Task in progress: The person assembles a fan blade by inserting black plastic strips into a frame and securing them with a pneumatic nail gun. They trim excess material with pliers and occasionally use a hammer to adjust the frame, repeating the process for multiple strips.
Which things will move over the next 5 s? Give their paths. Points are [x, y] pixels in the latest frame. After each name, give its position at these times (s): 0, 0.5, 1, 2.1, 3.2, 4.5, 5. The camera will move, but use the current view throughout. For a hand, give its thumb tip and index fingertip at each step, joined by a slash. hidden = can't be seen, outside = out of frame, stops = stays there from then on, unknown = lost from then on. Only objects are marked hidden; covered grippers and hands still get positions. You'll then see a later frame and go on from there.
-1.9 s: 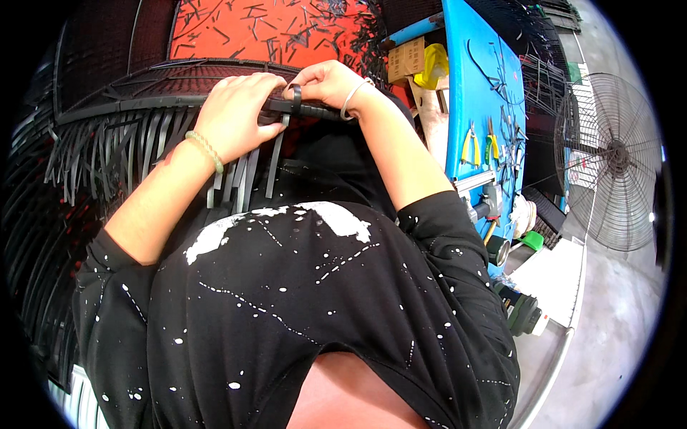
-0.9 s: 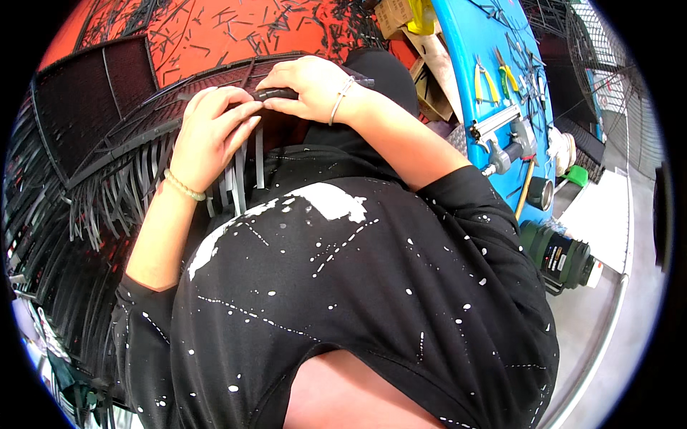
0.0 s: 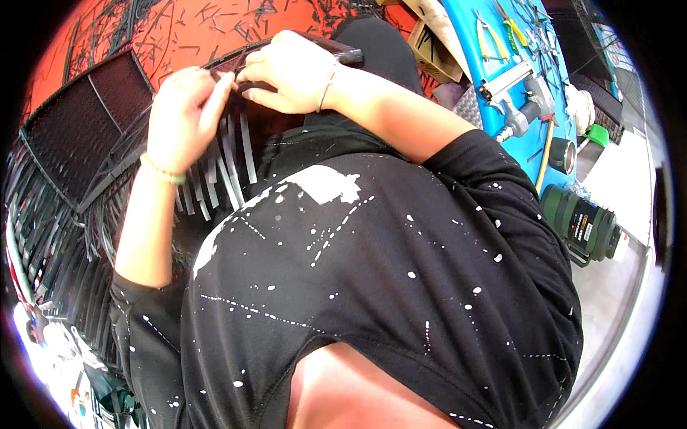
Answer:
grey pneumatic nail gun: [527, 97] [527, 97] [527, 97] [478, 34] [133, 243] [533, 107] [521, 98]
black plastic strip: [233, 82] [233, 75] [233, 74] [248, 70] [253, 70] [230, 68] [231, 81]
left hand: [225, 80]/[216, 90] [233, 61]/[228, 84] [235, 60]/[229, 85] [243, 56]/[238, 77] [242, 58]/[242, 76] [213, 55]/[224, 75] [180, 53]/[227, 58]
right hand: [250, 97]/[246, 80] [257, 101]/[246, 79] [527, 83]/[532, 84] [495, 61]/[491, 43] [363, 142]/[319, 97] [540, 106]/[539, 124] [468, 47]/[502, 49]

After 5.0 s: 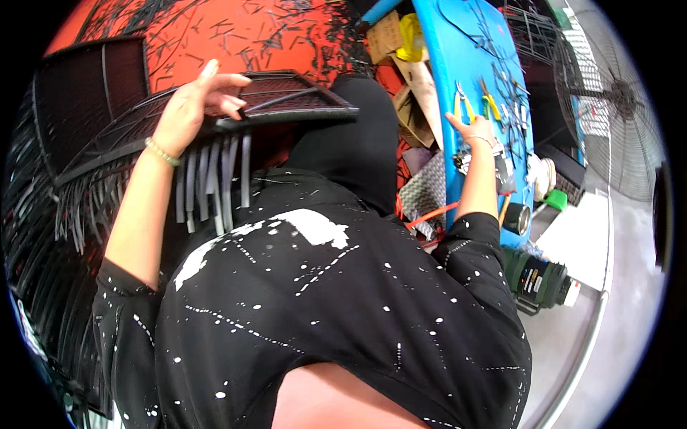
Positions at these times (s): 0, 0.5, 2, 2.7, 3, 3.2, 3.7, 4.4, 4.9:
yellow-handled cutting pliers: [463, 103] [300, 110] [447, 74] [471, 108] stops
black plastic strip: hidden hidden hidden hidden [226, 164] [244, 172] [236, 137] [267, 101] [254, 103]
left hand: [207, 64]/[241, 84] [210, 62]/[242, 78] [227, 137]/[243, 120] [222, 147]/[233, 132] [220, 152]/[233, 140] [223, 155]/[238, 147] [232, 140]/[247, 120] [272, 83]/[270, 120] [259, 73]/[265, 108]
right hand: [445, 116]/[474, 120] [331, 131]/[325, 86] [432, 94]/[460, 89] [303, 117]/[302, 83] [254, 126]/[259, 106] [250, 125]/[257, 108] [254, 128]/[257, 107] [267, 122]/[275, 116] [263, 129]/[273, 106]

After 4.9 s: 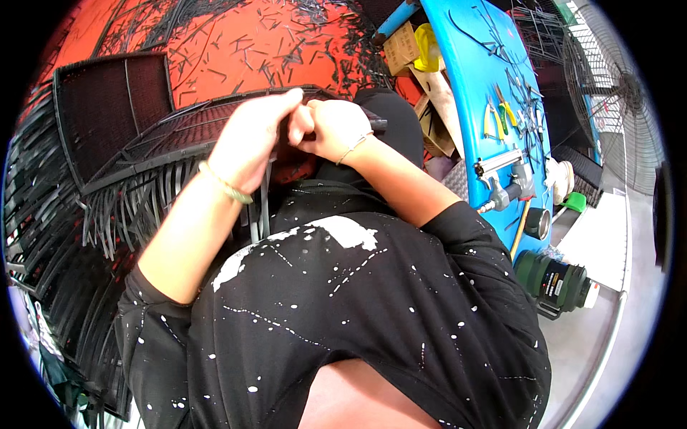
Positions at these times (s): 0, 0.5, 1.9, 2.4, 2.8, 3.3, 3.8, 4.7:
black plastic strip: [290, 120] [283, 99] [288, 125] [283, 134] [283, 134] [275, 137] [263, 143] [273, 118]
left hand: [298, 93]/[305, 126] [279, 79]/[287, 78] [277, 149]/[264, 117] [271, 153]/[267, 138] [275, 158]/[274, 149] [266, 156]/[269, 145] [277, 152]/[266, 159] [269, 116]/[260, 118]
right hand: [297, 145]/[306, 122] [295, 112]/[286, 104] [289, 119]/[288, 117] [293, 129]/[287, 125] [294, 133]/[284, 125] [287, 142]/[281, 126] [282, 141]/[280, 127] [282, 145]/[286, 127]

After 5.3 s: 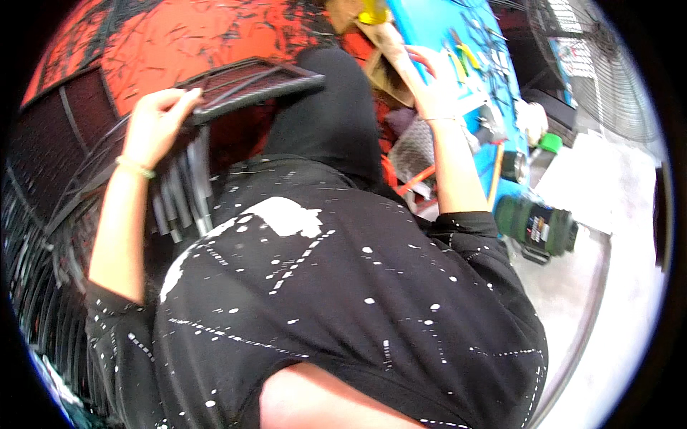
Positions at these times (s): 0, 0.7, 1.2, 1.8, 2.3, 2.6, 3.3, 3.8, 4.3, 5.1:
grey pneumatic nail gun: [483, 119] [485, 121] [419, 62] [190, 190] [171, 198] [327, 61] [476, 120] [490, 110] stops
yellow-handled cutting pliers: [456, 64] [456, 64] [456, 64] [456, 64] [456, 64] [456, 64] [456, 64] [456, 64] [270, 82] [238, 94]
black plastic strip: [202, 97] [203, 106] [203, 101] [209, 103] [207, 102] [206, 99] [196, 107] [197, 105] [192, 109] [190, 106]
left hand: [196, 96]/[193, 109] [200, 93]/[195, 105] [199, 92]/[189, 107] [201, 90]/[195, 102] [201, 90]/[193, 104] [202, 91]/[195, 103] [143, 84]/[183, 113] [148, 79]/[187, 115] [151, 77]/[186, 110] [153, 75]/[187, 97]
right hand: [402, 70]/[411, 52] [499, 119]/[482, 121] [422, 103]/[430, 84] [314, 170]/[277, 124] [313, 159]/[286, 119] [405, 93]/[409, 70] [487, 122]/[480, 138] [435, 70]/[462, 82] [317, 90]/[303, 49] [295, 93]/[273, 63]

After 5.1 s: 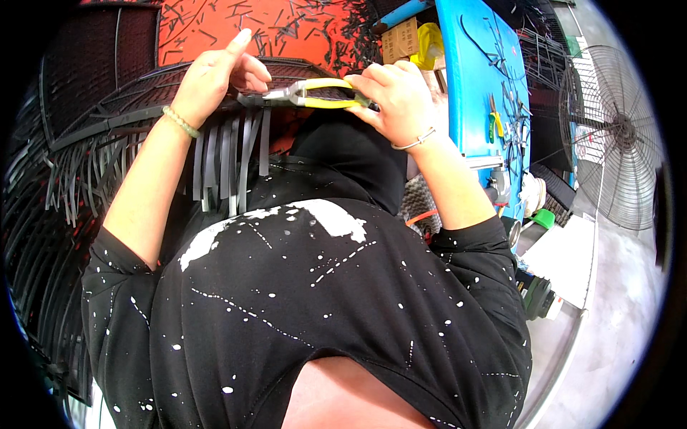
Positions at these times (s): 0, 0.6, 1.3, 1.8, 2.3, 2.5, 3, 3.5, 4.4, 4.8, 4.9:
yellow-handled cutting pliers: [315, 93] [480, 111] [478, 123] stops
wooden-handled hammer: [502, 216] [502, 216] [502, 216] [502, 216] [502, 216] [502, 216] [502, 216] [502, 216] [497, 219] [482, 231] [484, 230]
black plastic strip: [265, 84] [266, 99] [267, 117] [245, 134] [245, 134] [244, 135] [244, 135] [250, 134] [260, 135] [264, 136] [266, 135]
left hand: [246, 37]/[263, 74] [244, 124]/[262, 112] [262, 141]/[268, 134] [256, 142]/[261, 137] [257, 138]/[264, 132] [255, 139]/[262, 135] [256, 140]/[263, 135] [260, 138]/[267, 134] [267, 138]/[270, 134] stops
right hand: [358, 112]/[352, 79] [468, 124]/[483, 127] [455, 99]/[462, 98] [488, 122]/[492, 124] [497, 150]/[499, 150] [493, 141]/[498, 138] [502, 131]/[503, 134] [501, 125]/[499, 125] [486, 226]/[490, 231] [484, 222]/[485, 231] [486, 222]/[482, 230]

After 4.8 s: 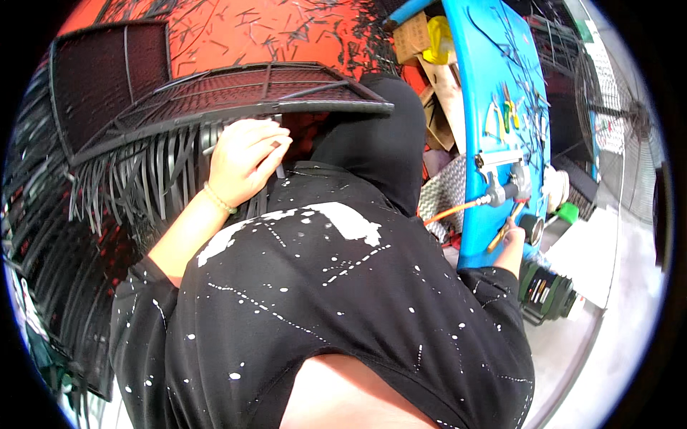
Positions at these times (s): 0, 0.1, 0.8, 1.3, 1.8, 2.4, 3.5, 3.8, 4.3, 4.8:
wooden-handled hammer: [507, 227] [508, 226] [511, 89] [298, 28] [305, 88] [307, 89] [411, 53] [509, 110] [526, 142] [526, 142]
black plastic strip: [275, 144] [277, 143] [279, 136] [281, 140] [281, 144] [275, 141] [256, 136] [263, 135] hidden hidden
left hand: [280, 148]/[280, 144] [282, 147]/[281, 143] [282, 146]/[280, 141] [283, 148]/[281, 143] [281, 151]/[277, 149] [278, 148]/[274, 151] [272, 147]/[266, 150] [273, 144]/[273, 145] [258, 127]/[260, 123] [267, 75]/[262, 105]
right hand: [508, 218]/[510, 227] [510, 217]/[507, 226] [523, 108]/[511, 105] [378, 56]/[382, 70] [366, 94]/[377, 95] [356, 99]/[365, 98] [401, 83]/[403, 69] [495, 117]/[512, 105] [445, 93]/[460, 73] [296, 124]/[297, 106]

